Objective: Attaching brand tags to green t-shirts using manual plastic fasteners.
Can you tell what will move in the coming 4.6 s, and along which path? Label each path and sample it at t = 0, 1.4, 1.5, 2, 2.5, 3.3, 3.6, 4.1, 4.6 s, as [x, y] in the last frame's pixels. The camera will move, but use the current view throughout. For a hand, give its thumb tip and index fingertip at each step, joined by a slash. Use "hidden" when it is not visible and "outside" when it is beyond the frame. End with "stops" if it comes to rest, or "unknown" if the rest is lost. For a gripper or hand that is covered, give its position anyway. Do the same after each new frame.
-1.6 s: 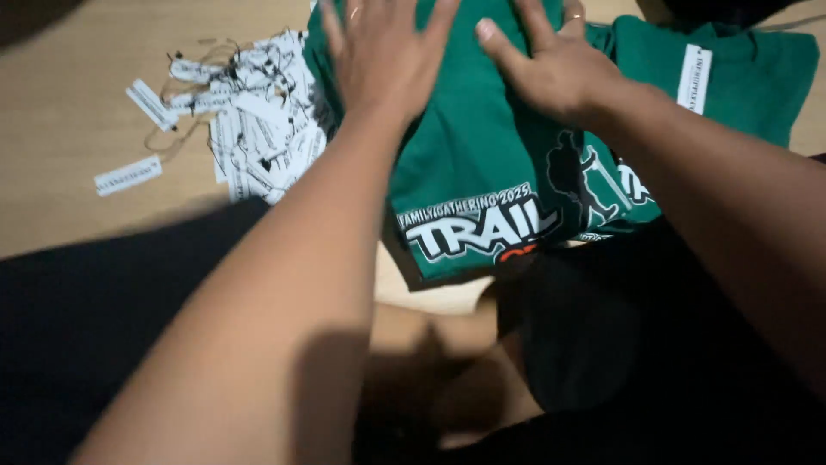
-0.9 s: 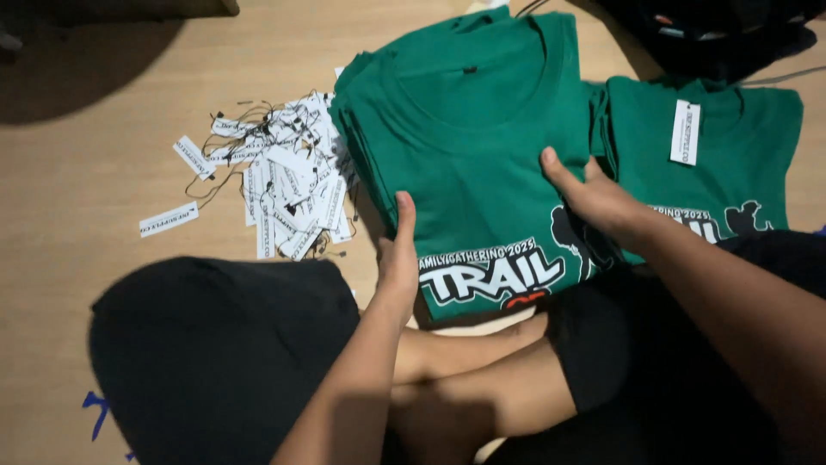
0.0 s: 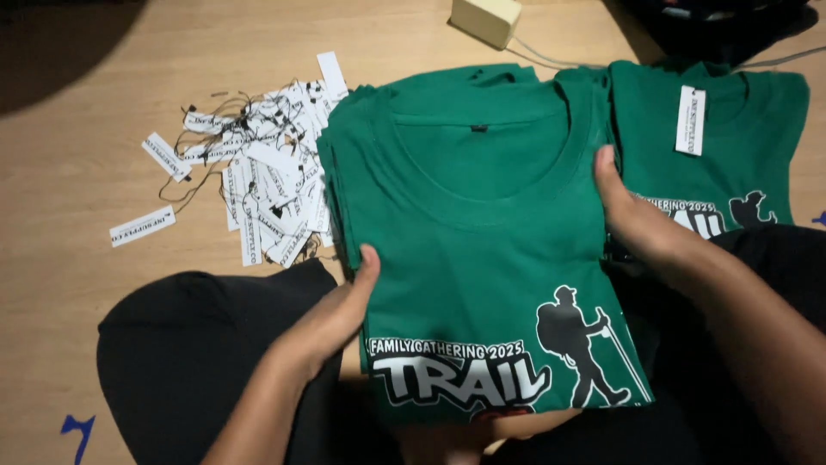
stack of folded green t-shirts: [480, 245] [487, 199] [486, 199] [461, 284] stops
left hand: [373, 244]/[379, 270] [376, 172]/[352, 200] [379, 164]/[344, 194] [360, 265]/[285, 237] [433, 153]/[430, 102] [409, 161]/[409, 116] [433, 135]/[441, 127] [431, 140]/[434, 140] [430, 144]/[427, 144]
right hand: [600, 146]/[576, 186] [553, 58]/[539, 134] [546, 62]/[536, 149] [578, 201]/[534, 231] [462, 151]/[480, 85] [435, 153]/[432, 143] [451, 139]/[452, 135] stops

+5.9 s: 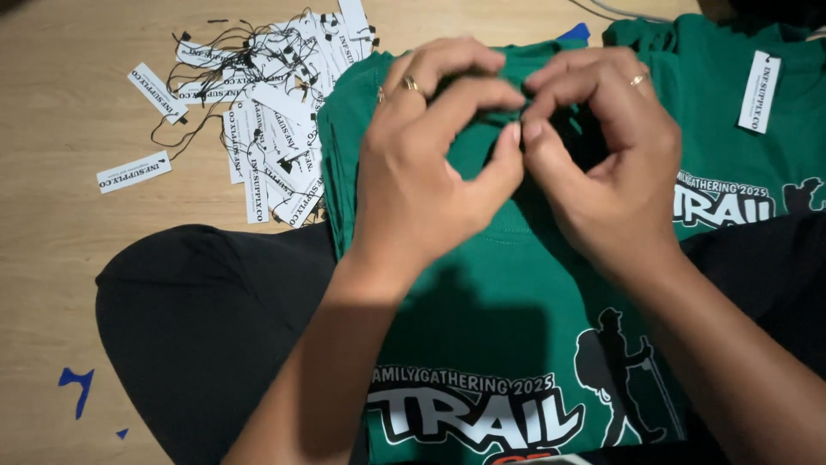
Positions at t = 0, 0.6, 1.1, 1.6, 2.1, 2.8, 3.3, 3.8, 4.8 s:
left hand: [508, 120]/[514, 105] [279, 141]/[289, 138] [283, 175]/[281, 158] [304, 158]/[296, 127] [300, 180]/[320, 176] [294, 170]/[293, 180] [286, 176]/[284, 178] [250, 176]/[253, 169] [259, 165]/[254, 146]
right hand: [530, 114]/[535, 126] [475, 147]/[488, 146] [489, 137]/[497, 147] [494, 139]/[499, 146] [497, 143]/[502, 149] stops

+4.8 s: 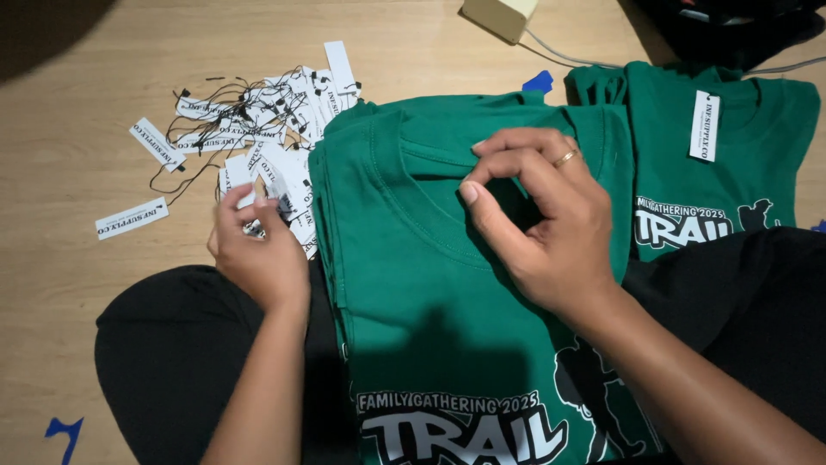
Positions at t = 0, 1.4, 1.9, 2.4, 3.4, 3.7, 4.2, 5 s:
white brand tag with black string fastener: [272, 187] [267, 178] [456, 278] [449, 282] [424, 297] hidden hidden hidden
left hand: [256, 206]/[251, 189] [178, 104]/[173, 90] [472, 175]/[471, 148] [443, 214]/[424, 270] [231, 133]/[244, 112] [286, 113]/[263, 97] [452, 126]/[448, 134] [461, 149]/[462, 158]
right hand: [471, 184]/[475, 189] [448, 212]/[466, 177] [471, 201]/[462, 202] [461, 205]/[465, 208] [475, 196]/[466, 162] [492, 167]/[495, 160] [478, 126]/[469, 126] [494, 152]/[490, 146]

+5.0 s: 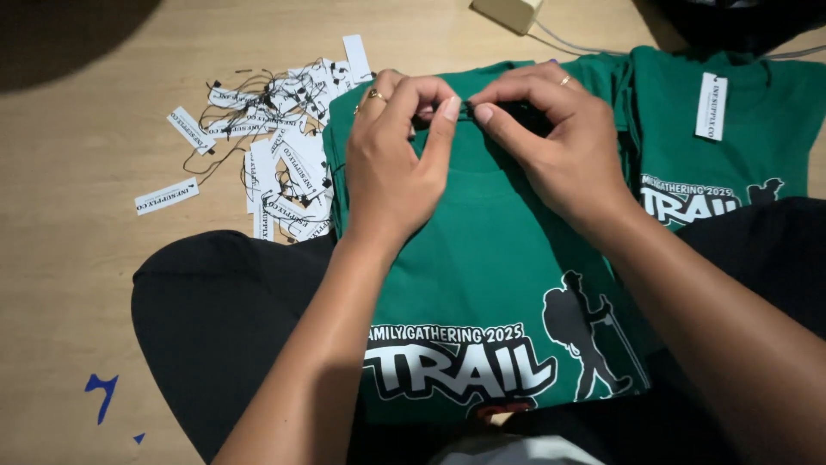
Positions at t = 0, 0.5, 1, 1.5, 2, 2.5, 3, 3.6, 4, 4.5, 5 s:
left hand: [448, 101]/[450, 111] [464, 115]/[459, 119] [459, 106]/[457, 114] [452, 103]/[450, 113] [464, 111]/[461, 115] [472, 112]/[467, 110] [464, 111]/[467, 105] [463, 112]/[464, 103] [464, 109]/[484, 90] [478, 114]/[477, 105] [475, 113]/[485, 102]
right hand: [481, 107]/[477, 104] [481, 111]/[480, 107] [486, 110]/[483, 106] [485, 110]/[481, 106] [483, 114]/[480, 106] [484, 111]/[487, 108] [483, 116]/[480, 104] [487, 109]/[485, 110] [489, 111]/[491, 106] [504, 110]/[502, 106] [497, 113]/[502, 102]

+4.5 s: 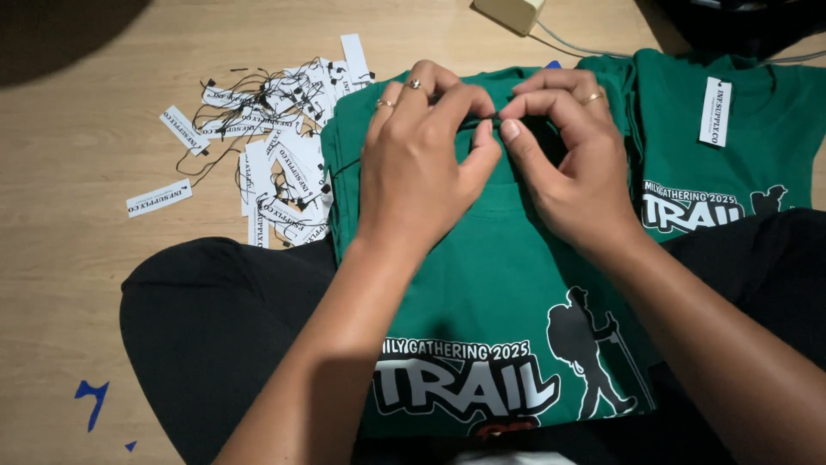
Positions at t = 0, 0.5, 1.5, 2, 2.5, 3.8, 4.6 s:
white brand tag with black string fastener: hidden hidden hidden hidden hidden [509, 226] [503, 195]
left hand: [482, 127]/[481, 117] [478, 125]/[489, 114] [485, 127]/[481, 130] [479, 130]/[485, 121] [445, 147]/[414, 138] [501, 159]/[487, 173] [494, 147]/[491, 98]
right hand: [508, 122]/[506, 118] [501, 125]/[507, 114] [507, 124]/[512, 122] [517, 117]/[523, 118] [607, 75]/[628, 96] [518, 182]/[504, 168] [525, 169]/[513, 124]

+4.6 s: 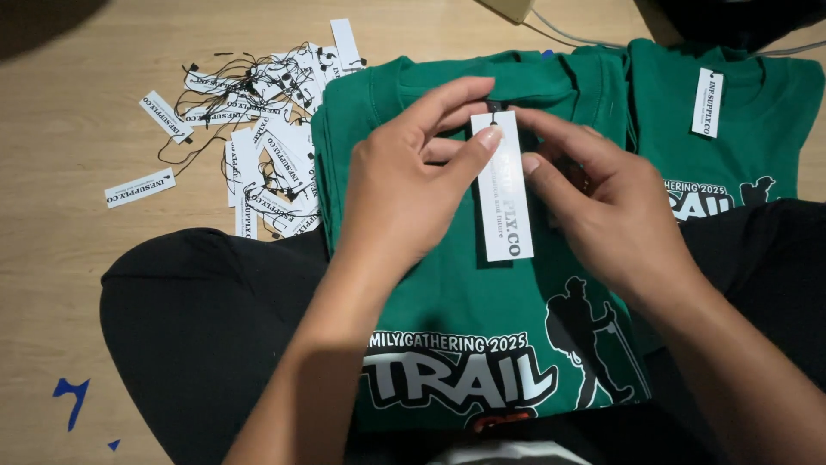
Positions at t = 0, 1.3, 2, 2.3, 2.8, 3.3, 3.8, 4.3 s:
white brand tag with black string fastener: [502, 186] [482, 162] [484, 175] [480, 189] [476, 188] [477, 187] [478, 191] [473, 186]
left hand: [494, 135]/[491, 85] [460, 125]/[441, 47] [466, 161]/[501, 119] [470, 177]/[504, 142] [512, 200]/[500, 185] [506, 178]/[501, 189] [525, 193]/[501, 181] [529, 201]/[522, 193]
right hand: [524, 159]/[511, 113] [529, 149]/[523, 137] [509, 173]/[498, 144] [528, 210]/[504, 168] [541, 197]/[531, 163] [520, 236]/[515, 170] [544, 124]/[545, 96] [543, 192]/[524, 175]

